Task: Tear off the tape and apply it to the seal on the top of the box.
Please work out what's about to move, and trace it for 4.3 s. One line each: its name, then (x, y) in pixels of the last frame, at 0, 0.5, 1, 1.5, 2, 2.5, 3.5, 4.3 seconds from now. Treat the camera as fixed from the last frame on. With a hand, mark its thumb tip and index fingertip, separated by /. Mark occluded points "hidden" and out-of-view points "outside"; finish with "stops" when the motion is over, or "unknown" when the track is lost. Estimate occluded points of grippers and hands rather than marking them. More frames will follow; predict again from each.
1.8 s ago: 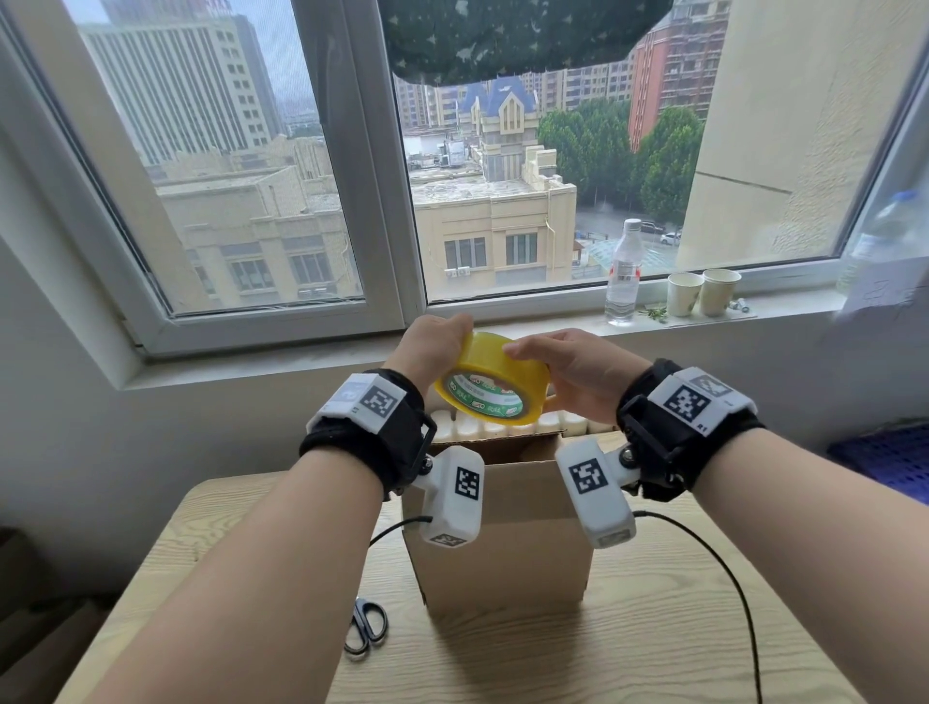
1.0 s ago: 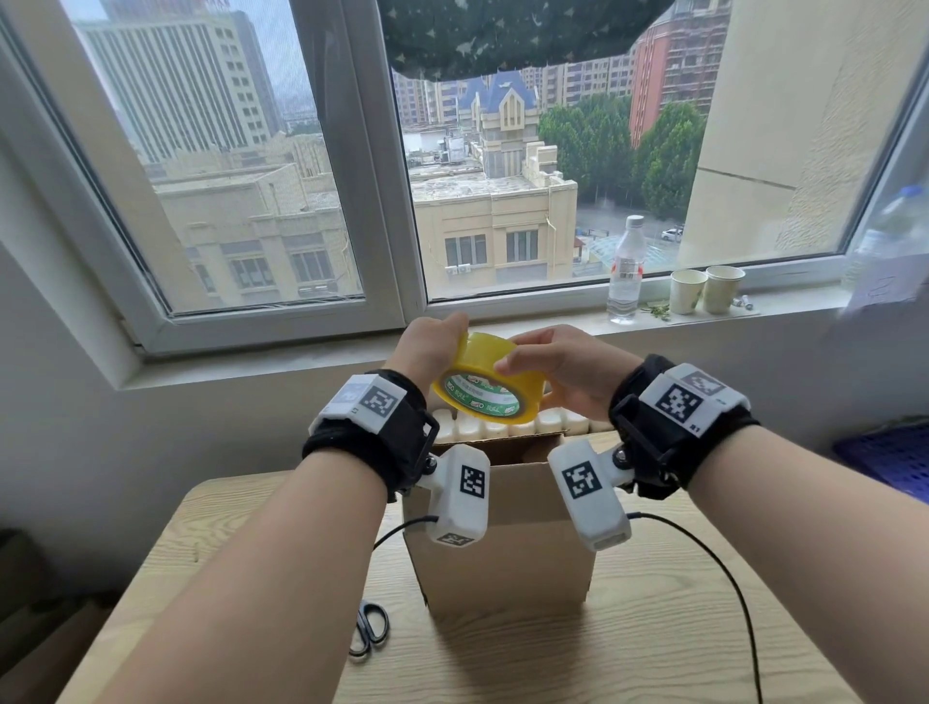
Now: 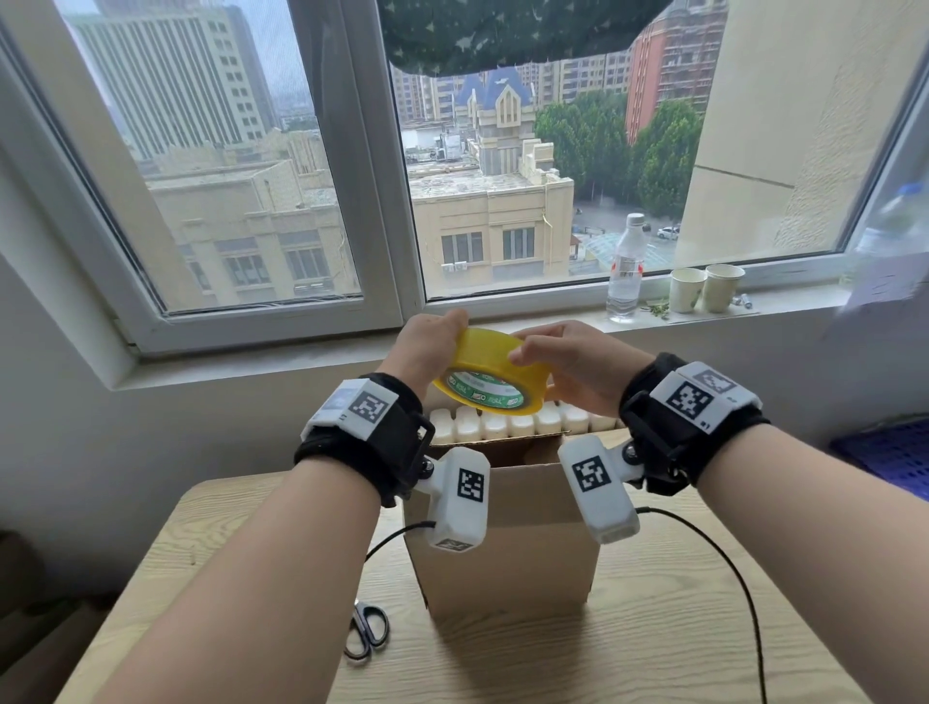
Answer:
left hand: (465, 314)/(469, 338) (461, 307)/(462, 333) (454, 310)/(449, 335) (452, 310)/(450, 340) (456, 320)/(455, 342) (462, 321)/(460, 342) (465, 322)/(465, 342) (500, 329)/(485, 352)
right hand: (505, 361)/(486, 363) (494, 342)/(488, 357) (497, 338)/(491, 345) (486, 346)/(474, 366) (493, 353)/(479, 365) (500, 357)/(483, 373) (500, 357)/(492, 371) (540, 356)/(524, 341)

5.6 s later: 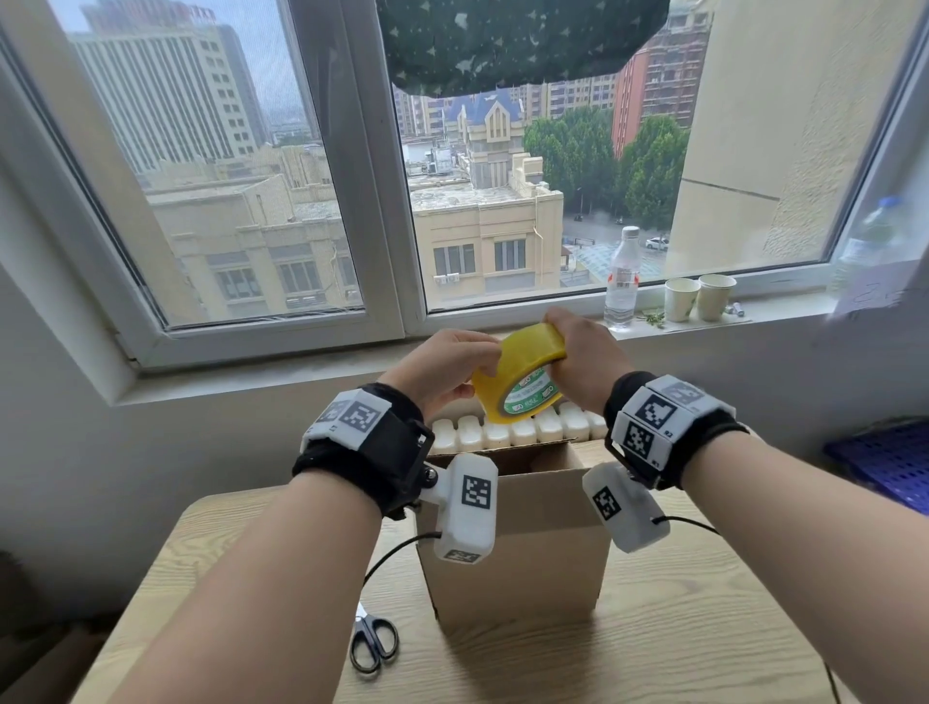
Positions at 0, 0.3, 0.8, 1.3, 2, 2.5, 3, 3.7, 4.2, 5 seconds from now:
yellow tape roll: (521, 373) (516, 375) (514, 373) (515, 371) (524, 362) (504, 398) (517, 390) (509, 397) (516, 401) (505, 406)
left hand: (498, 365)/(514, 369) (537, 356)/(525, 376) (529, 347)/(522, 371) (508, 364)/(502, 372) (497, 358)/(489, 350) (503, 372)/(497, 387) (480, 411)/(488, 380) (479, 408)/(493, 364) (489, 410)/(493, 368) (468, 406)/(475, 377)
right hand: (554, 354)/(541, 342) (547, 357)/(537, 343) (546, 354)/(537, 341) (548, 354)/(538, 344) (550, 359)/(532, 343) (507, 382)/(507, 392) (526, 366)/(527, 373) (541, 395)/(513, 391) (518, 386)/(522, 397) (547, 405)/(510, 382)

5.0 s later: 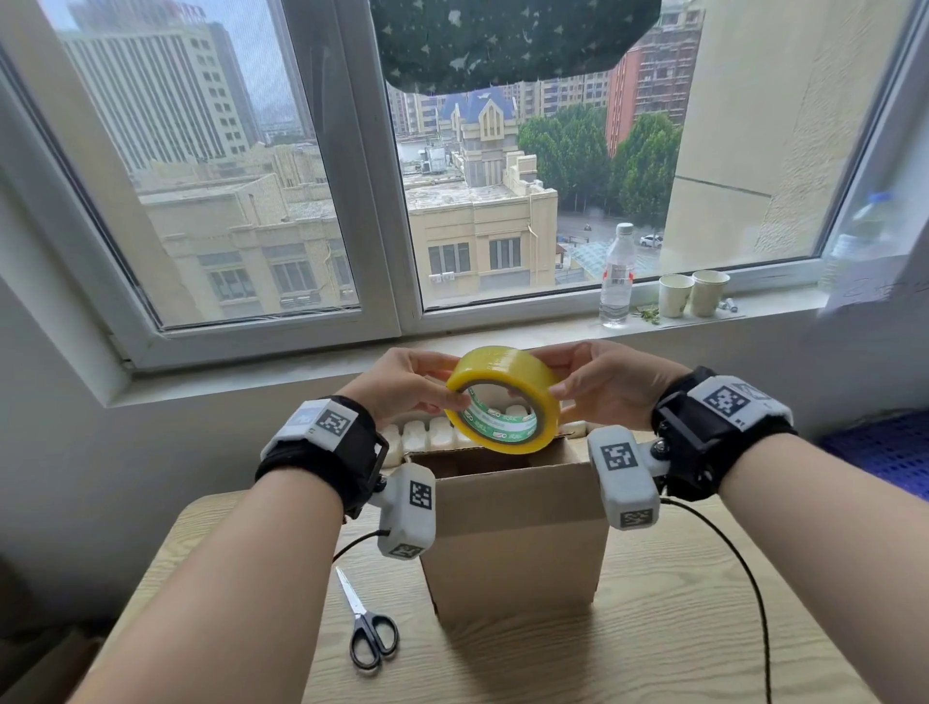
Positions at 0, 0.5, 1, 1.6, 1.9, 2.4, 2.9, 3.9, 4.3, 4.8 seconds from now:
yellow tape roll: (502, 401) (511, 389) (517, 396) (518, 384) (522, 394) (527, 396) (527, 395) (520, 397) stops
left hand: (465, 402)/(472, 373) (478, 391)/(483, 360) (501, 400)/(499, 355) (481, 399)/(487, 368) (496, 402)/(493, 364) (501, 403)/(496, 366) (505, 404)/(501, 360) (496, 403)/(498, 357) stops
right hand: (544, 400)/(507, 377) (553, 374)/(514, 370) (525, 373)/(529, 376) (541, 359)/(532, 364) (523, 361)/(525, 371) (528, 364)/(532, 367) (520, 370)/(526, 380) (523, 361)/(527, 376) (521, 386)/(520, 396) (520, 394)/(518, 400)

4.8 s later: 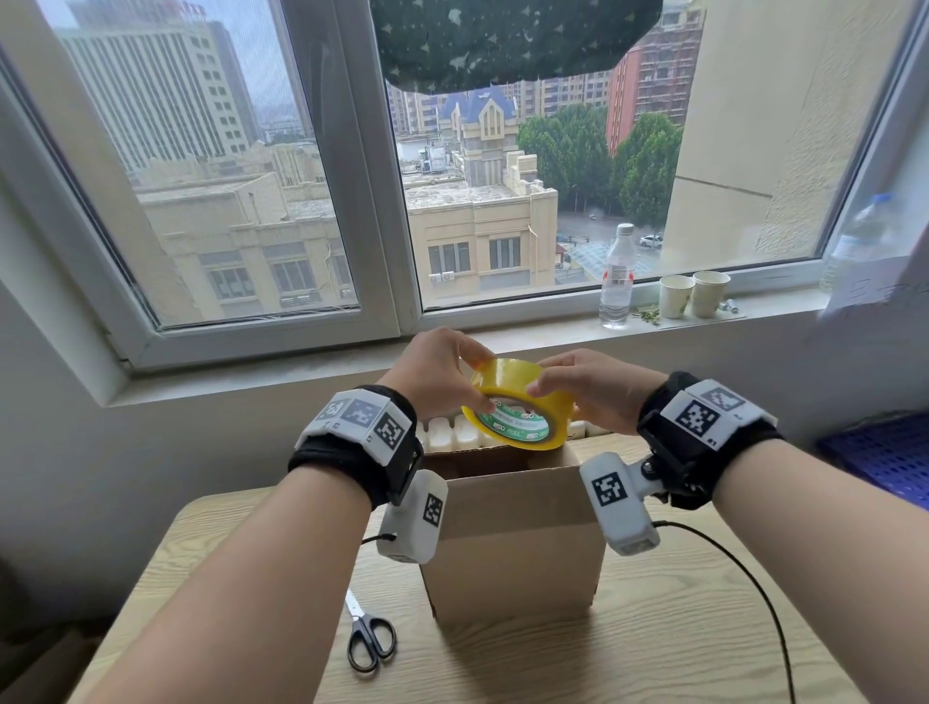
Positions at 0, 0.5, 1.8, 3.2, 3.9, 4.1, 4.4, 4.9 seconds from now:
yellow tape roll: (517, 405) (515, 410) (519, 413) (534, 355) (529, 353) (525, 350) stops
left hand: (494, 407)/(497, 364) (493, 411)/(499, 368) (493, 415)/(505, 373) (493, 360)/(484, 355) (505, 331)/(501, 331) (504, 330)/(496, 327) (505, 325)/(499, 315) (496, 326)/(494, 323)
right hand: (519, 396)/(517, 403) (527, 403)/(524, 413) (529, 411)/(513, 410) (497, 394)/(526, 385) (495, 358)/(521, 362) (491, 354)/(517, 360) (489, 353)/(509, 354) (489, 364)/(507, 361)

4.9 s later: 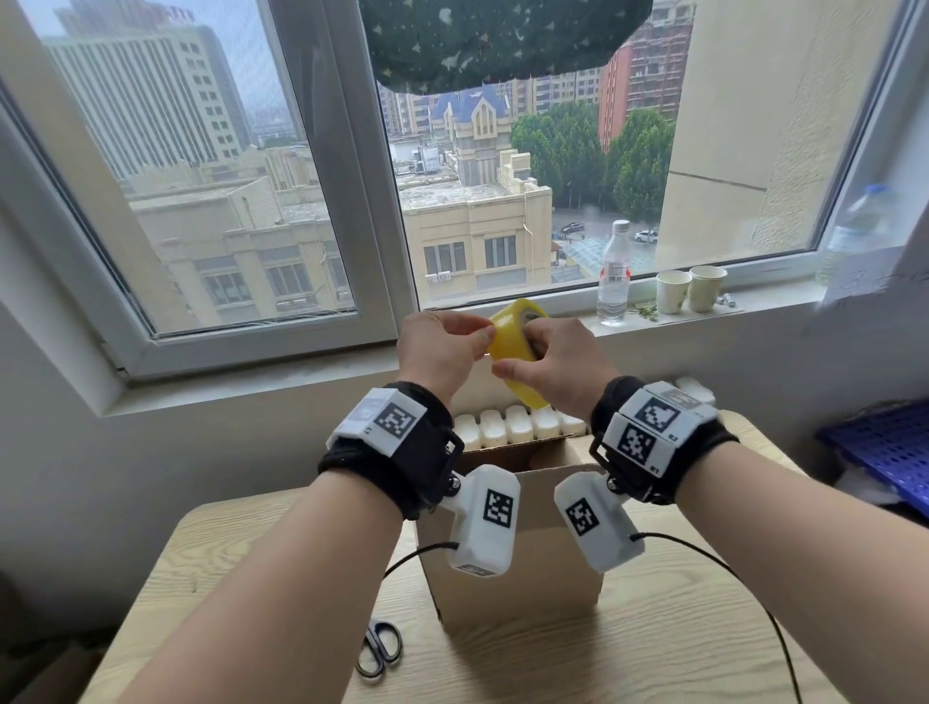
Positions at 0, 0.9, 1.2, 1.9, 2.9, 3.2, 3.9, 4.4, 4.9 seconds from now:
yellow tape roll: (520, 353) (503, 398) (508, 395) (501, 388) (521, 381) (522, 389) (511, 389) (446, 393) (452, 421)
left hand: (495, 327)/(492, 324) (474, 358)/(506, 340) (487, 353)/(515, 340) (460, 362)/(504, 337) (490, 356)/(489, 359) (499, 368)/(487, 357) (457, 351)/(457, 359) (404, 423)/(430, 413) (415, 457)/(436, 442)
right hand: (489, 366)/(507, 361) (511, 362)/(495, 375) (520, 377)/(504, 375) (525, 402)/(499, 396) (511, 387)/(518, 388) (511, 390)/(514, 395) (501, 371)/(505, 374) (555, 475)/(531, 450) (541, 484)/(539, 468)

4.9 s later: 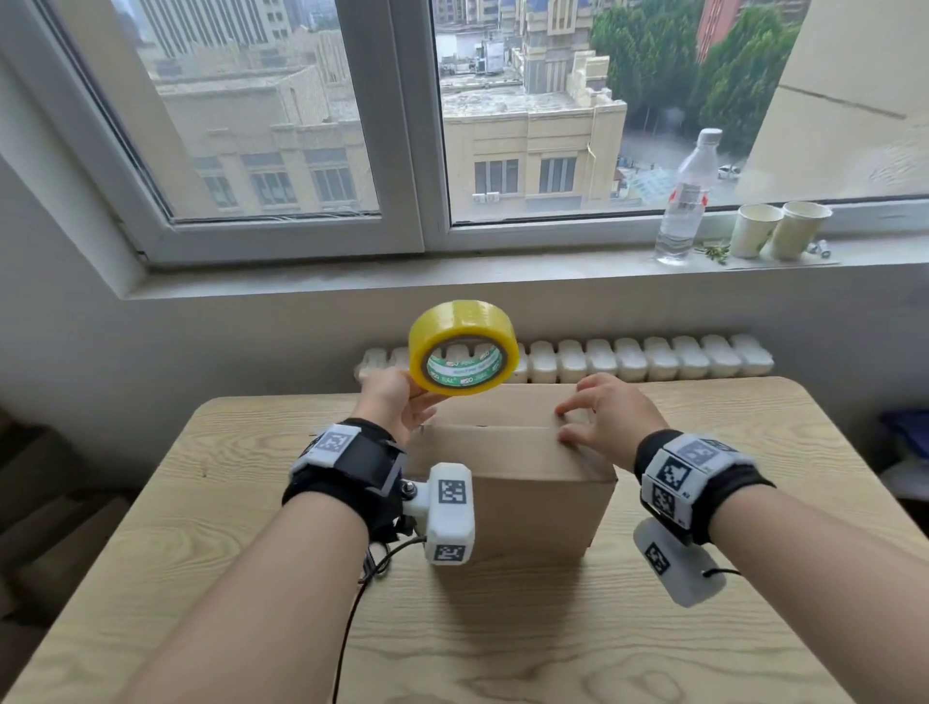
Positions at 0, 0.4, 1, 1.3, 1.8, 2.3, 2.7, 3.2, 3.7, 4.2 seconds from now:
yellow tape roll: (463, 348) (452, 354) (447, 374) (468, 387) (474, 389) (454, 394) (451, 394) (454, 395) (447, 394) (446, 396)
brown cardboard box: (511, 475) (501, 469) (487, 468) stops
left hand: (417, 383)/(442, 370) (411, 387)/(435, 373) (386, 378)/(409, 380) (412, 398)/(438, 393) (411, 408)/(414, 408) (377, 428)/(379, 426) (383, 440)/(392, 431) (405, 445)/(397, 428) (406, 423)/(430, 393) (443, 449)/(438, 413)
right hand: (554, 432)/(554, 413) (554, 423)/(566, 404) (524, 424)/(549, 397) (508, 432)/(511, 390) (495, 399)/(514, 377) (476, 393)/(491, 370) (472, 395)/(478, 373) stops

